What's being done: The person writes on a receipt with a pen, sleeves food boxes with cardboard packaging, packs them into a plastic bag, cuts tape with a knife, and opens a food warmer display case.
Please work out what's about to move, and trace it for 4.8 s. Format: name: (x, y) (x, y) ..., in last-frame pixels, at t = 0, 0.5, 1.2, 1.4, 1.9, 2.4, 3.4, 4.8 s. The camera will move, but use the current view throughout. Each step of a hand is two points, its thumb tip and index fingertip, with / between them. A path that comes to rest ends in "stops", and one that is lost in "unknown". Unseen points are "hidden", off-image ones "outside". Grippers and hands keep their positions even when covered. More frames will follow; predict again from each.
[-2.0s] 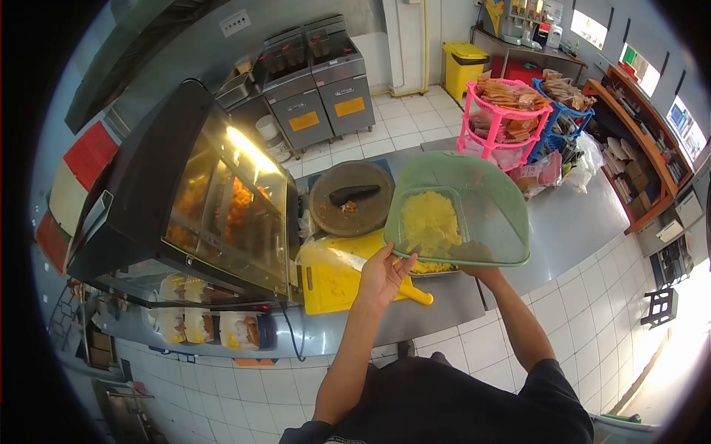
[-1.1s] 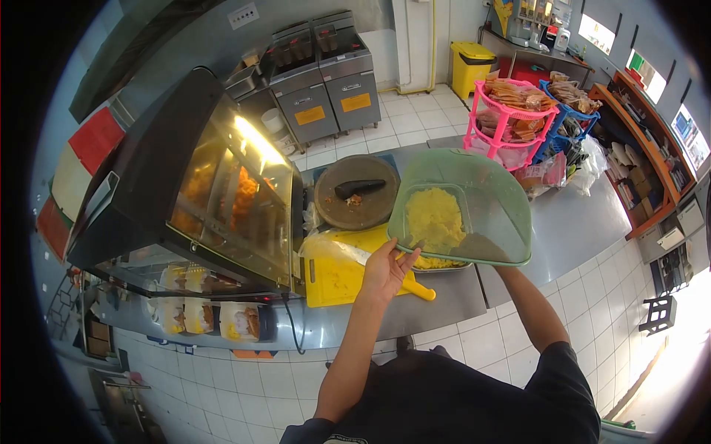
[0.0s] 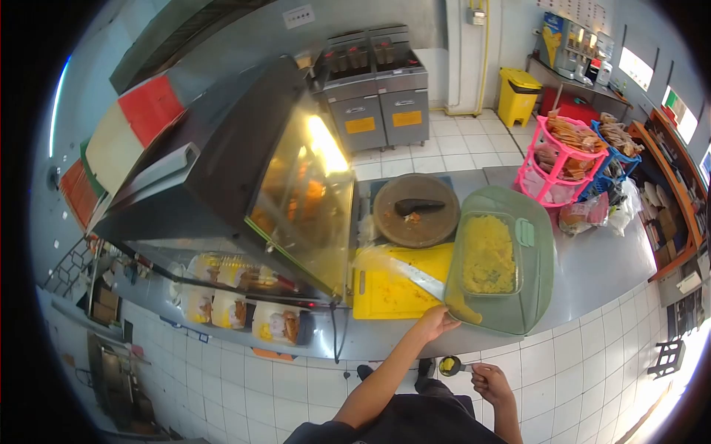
small metal scoop: (453, 366) (351, 332) (332, 341) (438, 336) (470, 337) hidden hidden (496, 275)
cardboard meal box: (279, 323) (279, 323) (279, 323) (279, 323) (279, 323) (279, 323) (282, 324) (524, 339)
cardboard meal box: (230, 311) (230, 311) (230, 311) (230, 311) (230, 311) (230, 311) (230, 311) (297, 364)
left hand: (450, 305)/(457, 305) (375, 350)/(388, 352) (314, 421)/(318, 425) (318, 405)/(323, 411) (440, 326)/(442, 328) (459, 293)/(468, 296) (218, 327)/(221, 329) (284, 383)/(267, 364)
right hand: (476, 365)/(478, 372) (357, 337)/(351, 338) (333, 345)/(331, 343) (442, 353)/(438, 345) (482, 349)/(479, 350) (509, 311)/(501, 310) (296, 311)/(307, 307) (556, 338)/(546, 338)

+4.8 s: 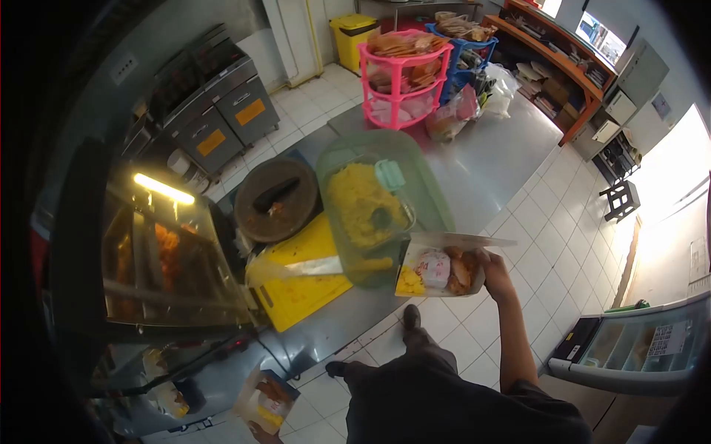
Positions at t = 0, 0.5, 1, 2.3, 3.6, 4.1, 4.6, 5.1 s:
cardboard meal box: (441, 270) (490, 177) (474, 158) (467, 148) stops
cardboard meal box: (269, 402) (394, 308) (505, 209) (495, 187) hidden hidden hidden hidden
cardboard meal box: (176, 397) (176, 397) (176, 397) (176, 397) (176, 397) (176, 397) (178, 400) (205, 403)
left hand: (274, 424)/(250, 416) (347, 311)/(348, 311) (473, 205)/(468, 215) (468, 202)/(467, 209) (392, 427)/(392, 422) outside (208, 440)/(210, 438) (200, 403)/(204, 398)
right hand: (477, 251)/(468, 255) (516, 172)/(510, 179) (491, 143)/(489, 150) (514, 153)/(510, 174) (418, 317)/(423, 312) (218, 415)/(227, 413) (192, 398)/(202, 399) (230, 395)/(238, 394)

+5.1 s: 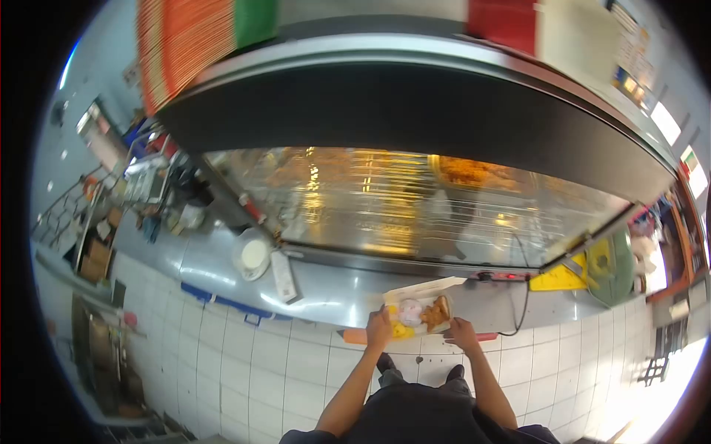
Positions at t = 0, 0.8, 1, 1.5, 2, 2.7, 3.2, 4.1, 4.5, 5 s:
cardboard meal box: (419, 314) (569, 376) (596, 372) (653, 342) (664, 280) (653, 272) stops
paper receipt: (283, 276) (283, 276) (283, 276) (283, 276) (283, 276) (283, 276) (283, 276) (281, 277) (353, 390) (522, 412)
left hand: (388, 309)/(388, 307) (557, 358)/(550, 355) (592, 350)/(585, 349) (647, 331)/(643, 326) (659, 286)/(652, 277) (583, 343)/(573, 347) (520, 427)/(515, 430) (456, 441)/(451, 437) (389, 408)/(387, 398) (522, 412)/(519, 397)
right hand: (448, 320)/(447, 324) (569, 390)/(567, 389) (588, 386)/(587, 384) (647, 359)/(643, 352) (663, 289)/(657, 287) (654, 282)/(651, 283) (560, 348)/(559, 348) (282, 291)/(285, 291) (382, 393)/(385, 392) (542, 410)/(537, 405)

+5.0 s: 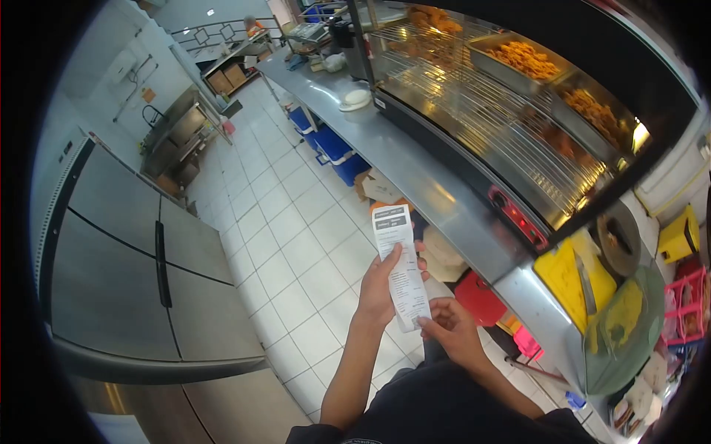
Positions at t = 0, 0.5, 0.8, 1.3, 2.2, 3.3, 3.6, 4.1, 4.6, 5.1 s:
paper receipt: (401, 268) outside hidden hidden hidden hidden hidden hidden hidden hidden
left hand: (397, 245)/(413, 236) (600, 424)/(608, 405) unknown
right hand: (421, 319)/(424, 310) outside unknown

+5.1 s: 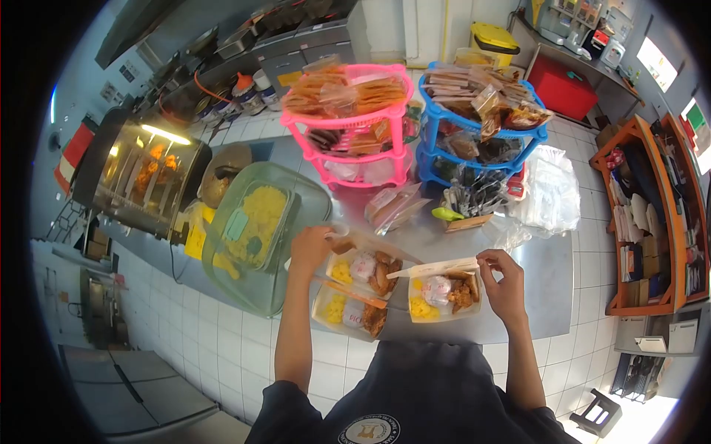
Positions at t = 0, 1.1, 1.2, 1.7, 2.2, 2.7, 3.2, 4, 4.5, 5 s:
paper receipt: hidden (315, 294) (318, 297) (405, 209) (402, 255) (414, 275) (441, 264) (471, 267) (318, 343) (306, 317)
green chili packet: hidden hidden hidden hidden hidden hidden hidden (504, 278) (453, 303) (435, 315)
green chili packet: hidden hidden hidden hidden hidden hidden hidden (492, 268) (331, 326) (329, 309)
left hand: (333, 243)/(328, 234) (323, 309)/(316, 301) (322, 307)/(315, 296) (405, 223)/(397, 211) (414, 263)/(404, 257) (431, 282)/(421, 279) (460, 268)/(441, 264) (490, 265)/(477, 263) (336, 332)/(316, 327) (327, 320)/(305, 321)
right hand: (485, 260)/(485, 254) (469, 218)/(470, 209) (498, 186)/(498, 180) (524, 175)/(521, 171) (497, 172)/(489, 160) (487, 165)/(480, 156) (500, 171)/(494, 163) (538, 260)/(530, 250) (467, 296)/(463, 285) (540, 191)/(538, 189)

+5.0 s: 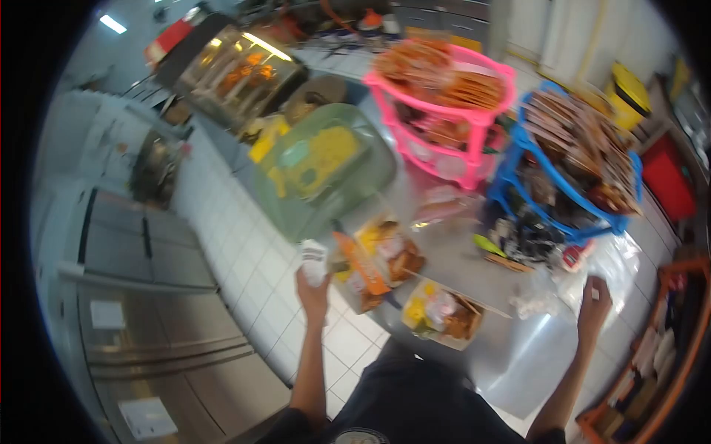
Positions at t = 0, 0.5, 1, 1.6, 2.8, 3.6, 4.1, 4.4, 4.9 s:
paper receipt: (313, 263) (319, 364) (334, 340) (325, 351) (276, 265) (416, 326) (502, 350) stops
black pen: hidden hidden hidden hidden hidden (508, 279) (541, 316) (526, 358) (508, 364)
left hand: (329, 276)/(311, 266) (331, 367)/(321, 368) (345, 350)/(333, 349) (335, 359)/(325, 358) (272, 257)/(286, 261) (482, 365)/(492, 359) (487, 373)/(501, 351) (488, 363)/(503, 341) (490, 364)/(501, 337)
right hand: (588, 280)/(588, 276) (576, 243)/(575, 228) (566, 232)/(563, 215) (569, 222)/(569, 208) (350, 277)/(366, 262) (508, 293)/(521, 278) (557, 327)/(556, 323) (514, 368)/(514, 361) (500, 353)/(503, 352)

